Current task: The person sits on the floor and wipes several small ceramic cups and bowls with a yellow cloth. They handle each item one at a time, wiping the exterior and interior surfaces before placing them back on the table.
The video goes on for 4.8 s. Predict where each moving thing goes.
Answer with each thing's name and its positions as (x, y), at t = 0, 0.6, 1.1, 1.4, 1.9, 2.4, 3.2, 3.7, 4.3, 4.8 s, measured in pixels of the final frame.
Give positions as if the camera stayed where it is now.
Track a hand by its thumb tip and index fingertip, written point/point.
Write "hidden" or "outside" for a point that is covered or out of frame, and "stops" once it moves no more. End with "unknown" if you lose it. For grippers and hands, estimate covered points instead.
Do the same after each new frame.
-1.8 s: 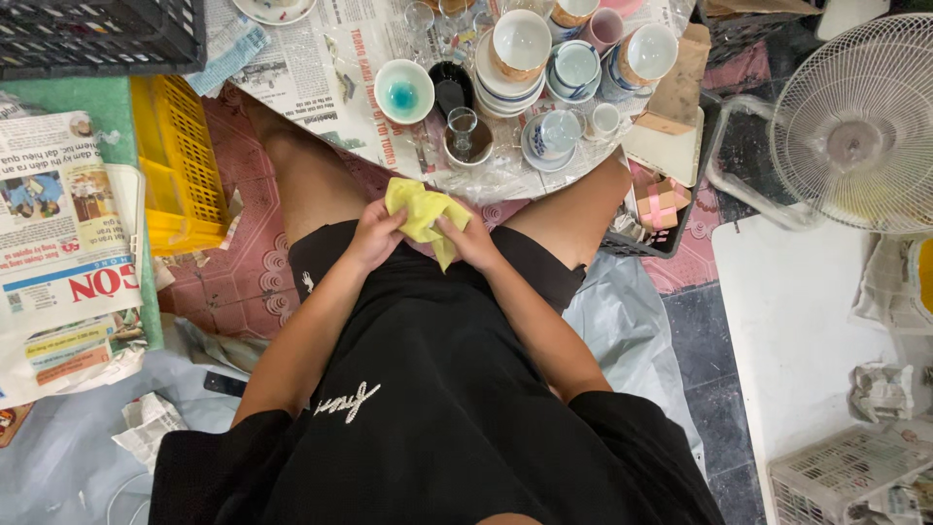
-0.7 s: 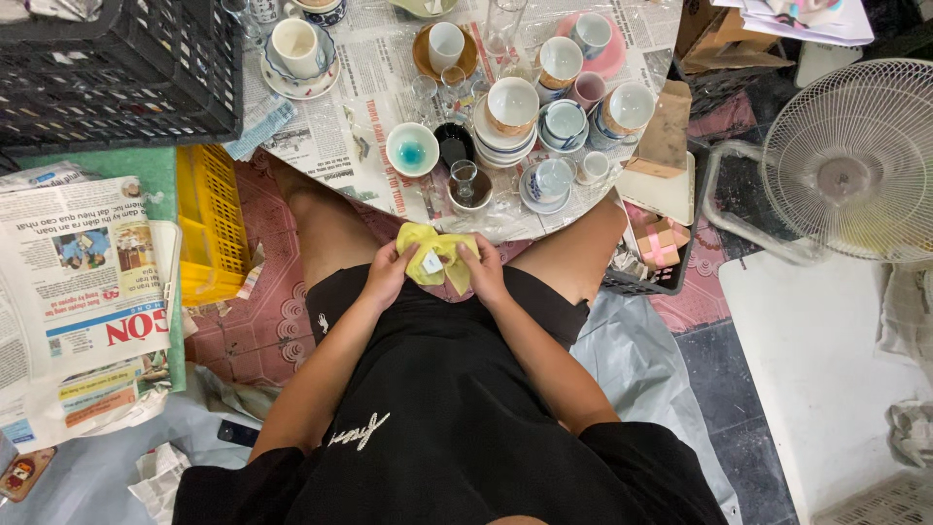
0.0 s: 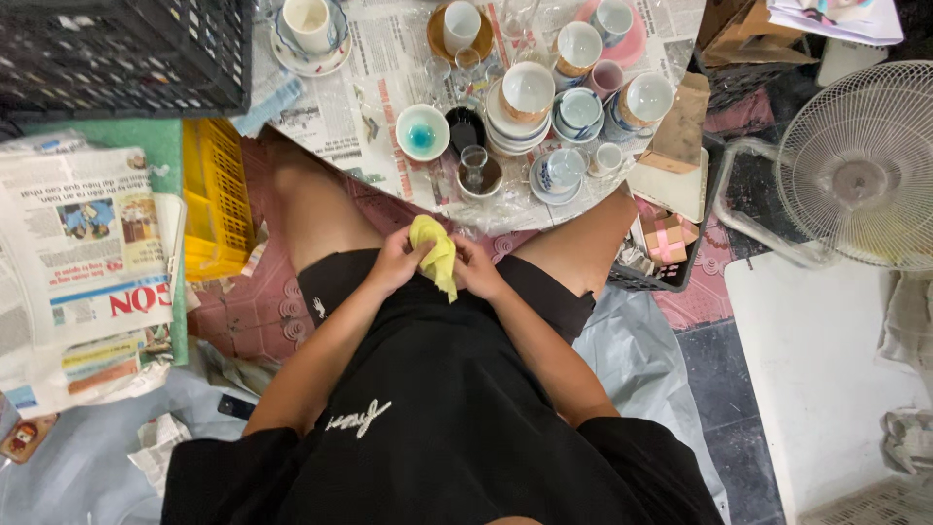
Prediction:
yellow cloth: (433, 251) (424, 266) (443, 289) (466, 247) (450, 245) (444, 243) (447, 241) (439, 240) (455, 213) (451, 237)
small blue-and-white ceramic cup: hidden hidden hidden hidden hidden hidden hidden (434, 260) (457, 232) (435, 245)
left hand: (433, 241)/(436, 234) (415, 259)/(422, 251) (442, 296)/(445, 276) (452, 265)/(456, 244) (443, 234)/(450, 232) (442, 248)/(444, 225) (446, 264)/(448, 244) (429, 226)/(444, 236) (436, 238)/(417, 215) (457, 260)/(444, 218)
right hand: (446, 254)/(439, 246) (445, 279)/(438, 262) (464, 292)/(460, 286) (475, 267)/(480, 257) (460, 280)/(460, 258) (455, 259)/(450, 244) (466, 257)/(463, 245) (456, 255)/(446, 246) (475, 225)/(465, 211) (446, 264)/(444, 254)

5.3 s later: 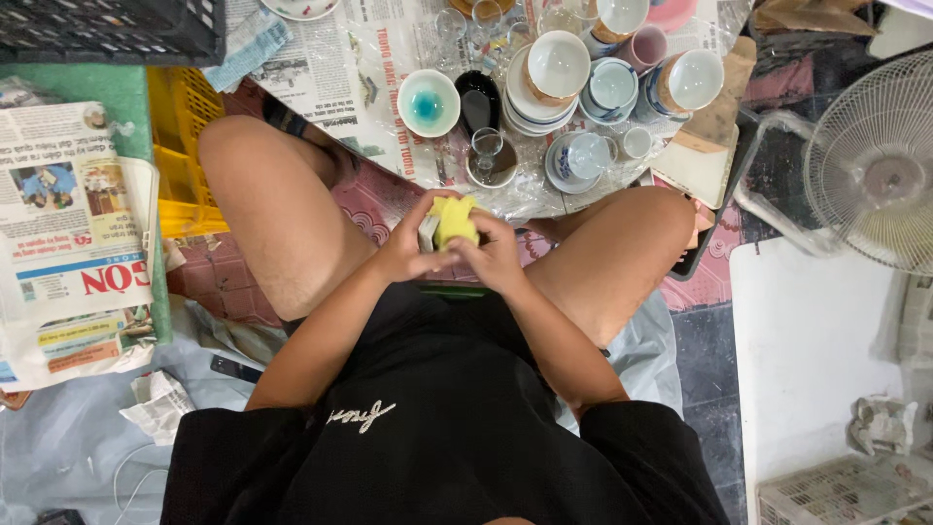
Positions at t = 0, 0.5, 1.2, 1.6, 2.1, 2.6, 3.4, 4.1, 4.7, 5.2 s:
yellow cloth: (455, 222) (472, 224) (443, 202) (384, 238) (377, 231) (389, 218) (428, 214) (456, 188) (416, 154) (414, 174)
small blue-and-white ceramic cup: (432, 233) (423, 213) (374, 127) outside outside outside outside stops
white bowl with turquoise center: (429, 104) (429, 104) (429, 104) (429, 104) (429, 104) (429, 104) (438, 94) (348, 163) (393, 213) (403, 213)
left hand: (455, 258)/(457, 199) (409, 184)/(440, 192) (353, 119)/(392, 130) outside outside outside (424, 136)/(446, 58) (288, 154)/(353, 122) (377, 181)/(424, 169) (394, 176)/(424, 173)
right hand: (451, 241)/(455, 231) (495, 232)/(498, 223) (505, 262)/(506, 235) (473, 251)/(484, 242) (458, 228)/(459, 225) (459, 228)/(454, 213) (479, 215)/(466, 206) (517, 179)/(502, 158) (426, 251)/(428, 236) (429, 244)/(433, 225)

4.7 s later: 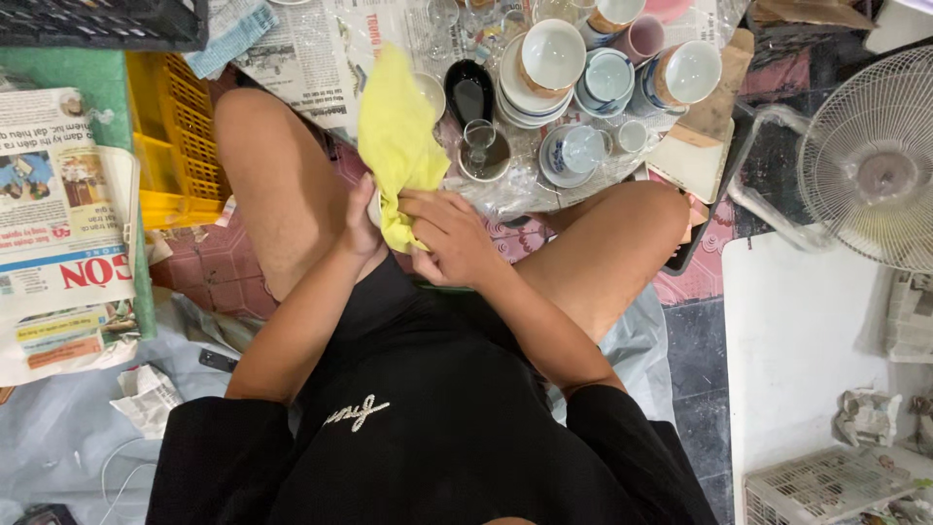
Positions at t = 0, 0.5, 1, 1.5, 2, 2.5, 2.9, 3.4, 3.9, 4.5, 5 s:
yellow cloth: (401, 146) (399, 167) (389, 175) (382, 205) (366, 216) (388, 213) (416, 193) (422, 189) (425, 186) (431, 181) (427, 188)
white bowl with turquoise center: (379, 207) (388, 207) (397, 208) (416, 195) (405, 194) (411, 189) hidden hidden hidden hidden hidden
left hand: (362, 175)/(411, 162) (379, 169)/(410, 166) (375, 172)/(405, 162) (398, 179)/(422, 178) (377, 173)/(413, 167) (392, 175)/(419, 164) (404, 211)/(427, 171) (397, 179)/(423, 169) (422, 200)/(423, 166) (398, 172)/(431, 173) (407, 184)/(423, 178)
right hand: (413, 246)/(415, 231) (417, 238)/(420, 219) (412, 235)/(413, 219) (409, 255)/(414, 229) (421, 241)/(401, 227) (430, 236)/(418, 225) (441, 227)/(438, 218) (446, 213)/(440, 202) (449, 209)/(443, 197) (441, 211)/(439, 201) (447, 206)/(441, 195)

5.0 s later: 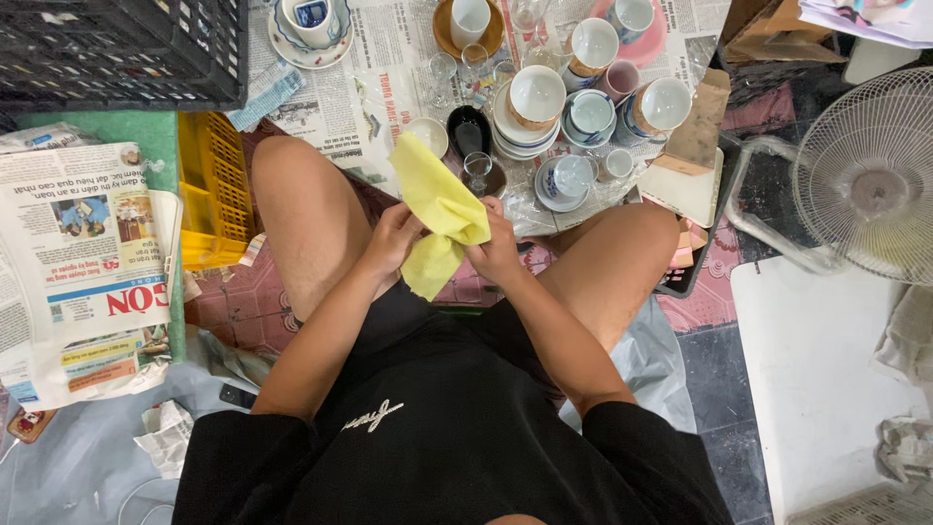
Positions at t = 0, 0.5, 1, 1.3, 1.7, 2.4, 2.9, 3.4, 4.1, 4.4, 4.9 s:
yellow cloth: (439, 214) (438, 213) (426, 215) (445, 195) (426, 201) (440, 192) (423, 204) (412, 242) (422, 261) (393, 218) (395, 219)
white bowl with turquoise center: hidden hidden (439, 192) (439, 205) (438, 209) (436, 214) (395, 213) (416, 216) (417, 212) (417, 210) hidden
left hand: (422, 216)/(437, 213) (439, 227)/(437, 200) (438, 227)/(426, 195) (441, 222)/(427, 178) (417, 211)/(432, 206) (448, 229)/(433, 183) (367, 201)/(412, 185) (401, 208)/(435, 207) (440, 225)/(460, 219) (401, 198)/(427, 193) (409, 203)/(441, 199)
right hand: (457, 230)/(451, 219) (460, 230)/(456, 216) (459, 232)/(452, 219) (457, 229)/(456, 218) (452, 237)/(448, 224) (456, 230)/(456, 216) (452, 250)/(442, 217) (445, 227)/(446, 181) (461, 208)/(472, 201) (433, 286)/(413, 233) (451, 256)/(438, 209)

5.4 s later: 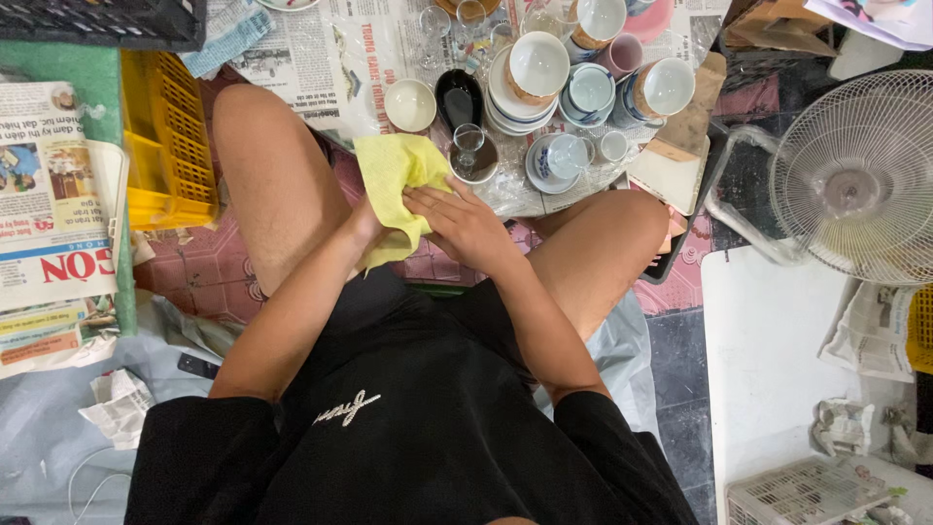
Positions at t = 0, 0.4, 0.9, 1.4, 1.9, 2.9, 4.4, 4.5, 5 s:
yellow cloth: (397, 190) (406, 190) (414, 194) (422, 200) (430, 214) (420, 184) (409, 232) (412, 227) (412, 216)
white bowl with turquoise center: hidden hidden hidden (422, 176) (440, 174) (413, 192) (432, 211) (429, 207) (411, 194)
left hand: (397, 164)/(428, 163) (393, 161)/(431, 166) (399, 173)/(424, 161) (429, 205)/(411, 142) (437, 212)/(435, 166) (397, 179)/(436, 181) (436, 234)/(427, 181) (438, 240)/(423, 179) (421, 216)/(399, 164)
right hand: (428, 237)/(405, 198) (422, 230)/(427, 213) (437, 215)/(438, 201) (449, 208)/(447, 197) (458, 200)/(446, 187) (438, 210)/(431, 173) (426, 242)/(449, 159) (436, 245)/(452, 157) (419, 268)/(435, 168)

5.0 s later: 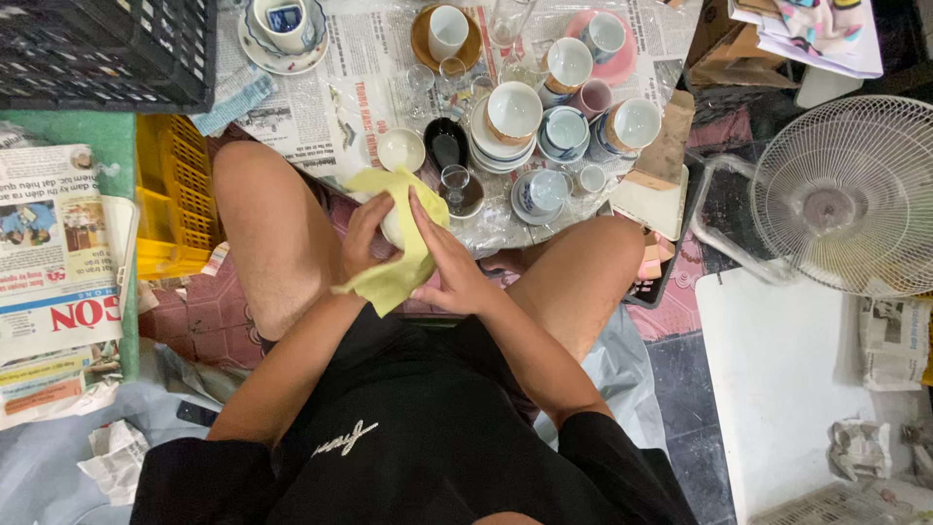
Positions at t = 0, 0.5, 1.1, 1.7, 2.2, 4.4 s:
yellow cloth: (399, 245) (398, 259) (406, 234) (419, 246) (405, 271) (322, 277)
white bowl with turquoise center: (399, 226) (398, 222) (401, 222) (407, 202) (409, 224) (349, 209)
left hand: (411, 247)/(388, 200) (403, 246)/(398, 196) (384, 217)/(412, 212) (414, 238)/(400, 189) (228, 133)/(241, 114) unknown
right hand: (408, 293)/(420, 200) (417, 297)/(404, 242) (415, 254)/(407, 236) (424, 233)/(417, 224) (425, 253)/(422, 248) (380, 243)/(369, 236)

